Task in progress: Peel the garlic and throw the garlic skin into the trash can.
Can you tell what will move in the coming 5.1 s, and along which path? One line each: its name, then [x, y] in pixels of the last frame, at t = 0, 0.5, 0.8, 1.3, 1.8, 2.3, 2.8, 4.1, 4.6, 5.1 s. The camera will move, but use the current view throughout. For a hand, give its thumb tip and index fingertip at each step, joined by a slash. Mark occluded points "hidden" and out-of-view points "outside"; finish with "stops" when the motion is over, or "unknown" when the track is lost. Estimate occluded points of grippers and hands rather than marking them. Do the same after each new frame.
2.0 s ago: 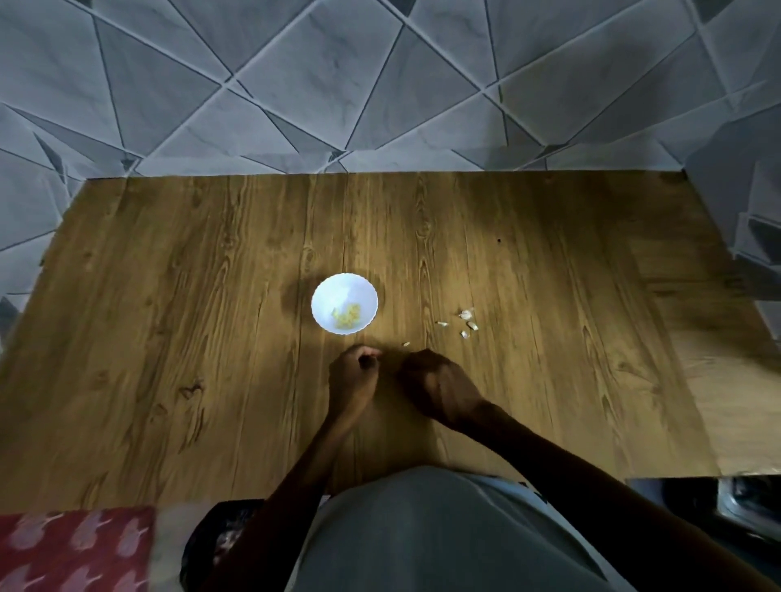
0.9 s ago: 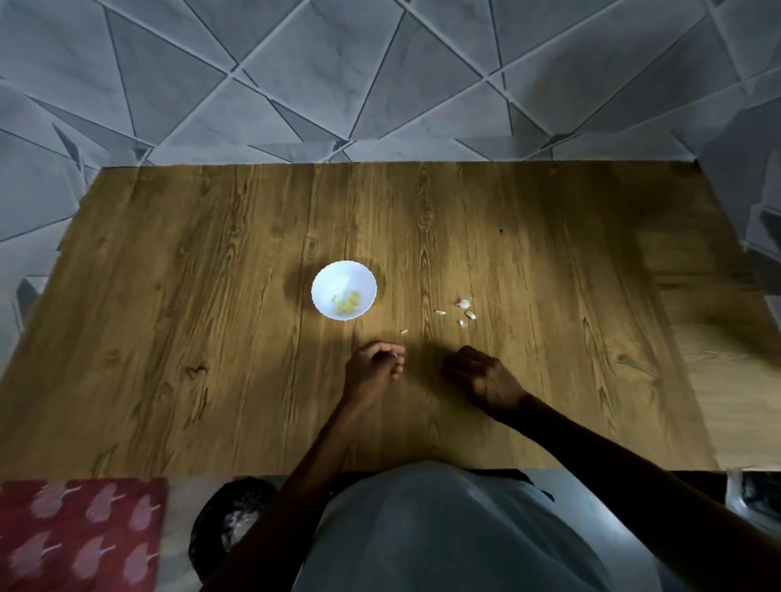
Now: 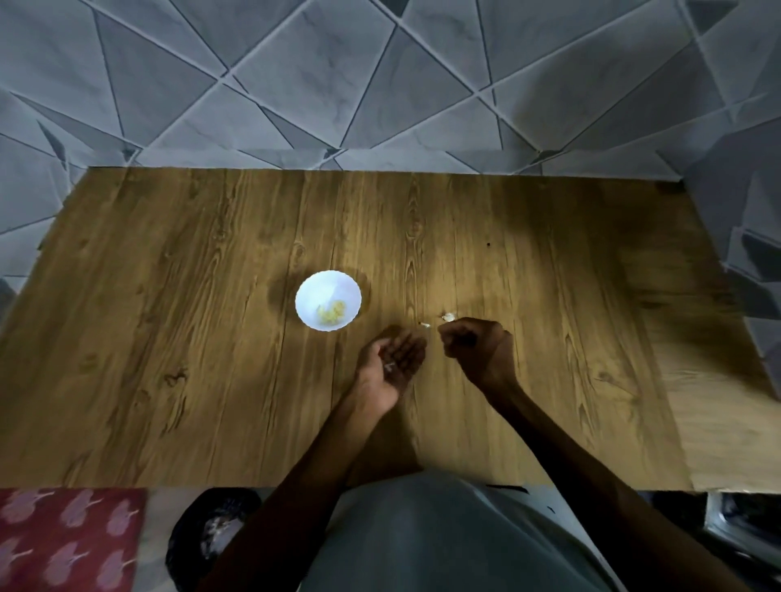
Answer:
garlic skin scraps: [390, 367] [362, 366] [355, 368] [345, 376] [347, 383] [351, 387] [363, 383] [353, 373] [364, 376] [384, 373]
left hand: [392, 341]/[413, 334] [367, 339]/[388, 329] [359, 341]/[379, 332] [349, 350]/[368, 339] [350, 357]/[370, 346] [355, 360]/[377, 350] [367, 360]/[389, 350] [355, 351]/[373, 340] [368, 352]/[388, 342] [388, 348]/[401, 340]
right hand: [448, 335]/[440, 332] [449, 339]/[444, 329] [417, 386]/[416, 369] [423, 387]/[418, 381] [442, 378]/[434, 357] [446, 382]/[433, 374] [438, 363]/[432, 358] [448, 381]/[439, 375] [433, 386]/[434, 381] [406, 367]/[394, 371]

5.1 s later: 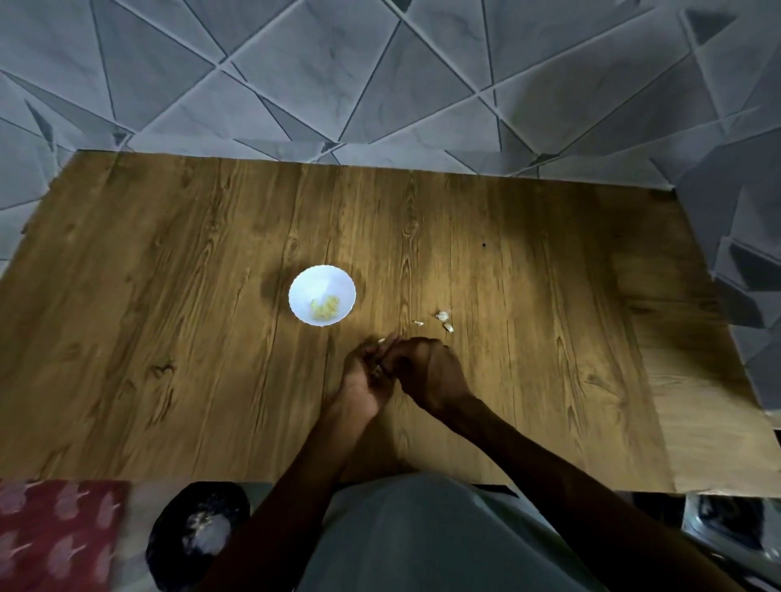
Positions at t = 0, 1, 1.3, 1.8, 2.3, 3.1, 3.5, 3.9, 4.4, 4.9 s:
garlic skin scraps: [376, 370] [360, 368] [357, 368] [347, 364] [330, 393] outside [141, 570] hidden hidden hidden
left hand: [381, 345]/[395, 337] [364, 343]/[386, 334] [361, 343]/[384, 334] [353, 340]/[374, 331] [334, 367]/[355, 357] [60, 591]/[65, 564] [121, 572]/[145, 548] [163, 554]/[183, 535] outside [137, 511]/[146, 501]
right hand: [399, 365]/[387, 368] [430, 312]/[428, 312] [422, 322]/[422, 314] [425, 325]/[420, 319] [405, 356]/[400, 352] outside outside unknown

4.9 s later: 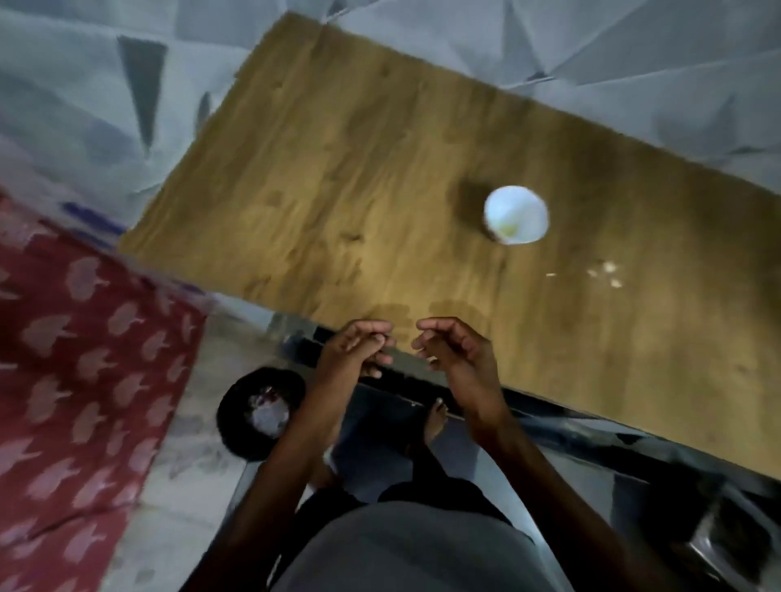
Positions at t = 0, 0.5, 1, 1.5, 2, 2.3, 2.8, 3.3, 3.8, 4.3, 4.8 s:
slender garlic clove: [592, 272] [592, 272] [592, 272] [592, 272] [592, 278] [596, 318] [591, 321] [599, 300] [602, 292] [594, 288] [599, 284]
left hand: [376, 339]/[389, 333] [562, 298]/[572, 296] [566, 269]/[566, 260] [508, 208]/[507, 214] [581, 249]/[589, 254] [565, 311]/[573, 292] [569, 320]/[575, 290] [595, 298]/[597, 293] [603, 289]/[602, 294] [596, 287]/[594, 290] [600, 282]/[599, 284]
right hand: [427, 340]/[418, 332] [618, 319]/[609, 313] [620, 294]/[614, 291] [617, 269]/[606, 273] [604, 277]/[601, 275] [602, 318]/[609, 321] [601, 314]/[607, 319] [605, 300]/[617, 295] [623, 296]/[621, 289] [612, 294]/[613, 291] [614, 286]/[611, 286]

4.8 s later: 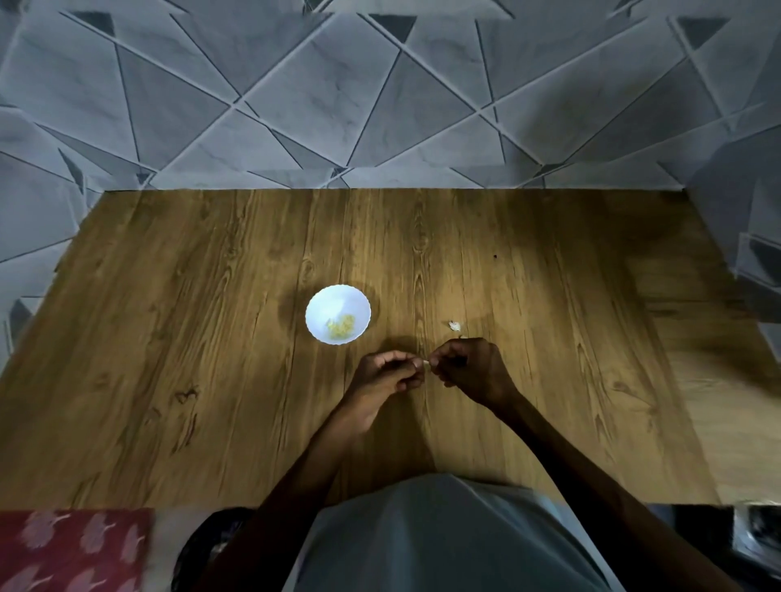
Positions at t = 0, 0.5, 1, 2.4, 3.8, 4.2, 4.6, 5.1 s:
slender garlic clove: [426, 363] [425, 359] [426, 359] [428, 354] [442, 365] [435, 357] stops
left hand: [418, 365]/[424, 363] [419, 361]/[424, 360] [417, 361]/[424, 361] [421, 358]/[425, 364] [435, 368]/[439, 362] [429, 356]/[434, 358] [429, 357]/[436, 358] [435, 353]/[438, 352]

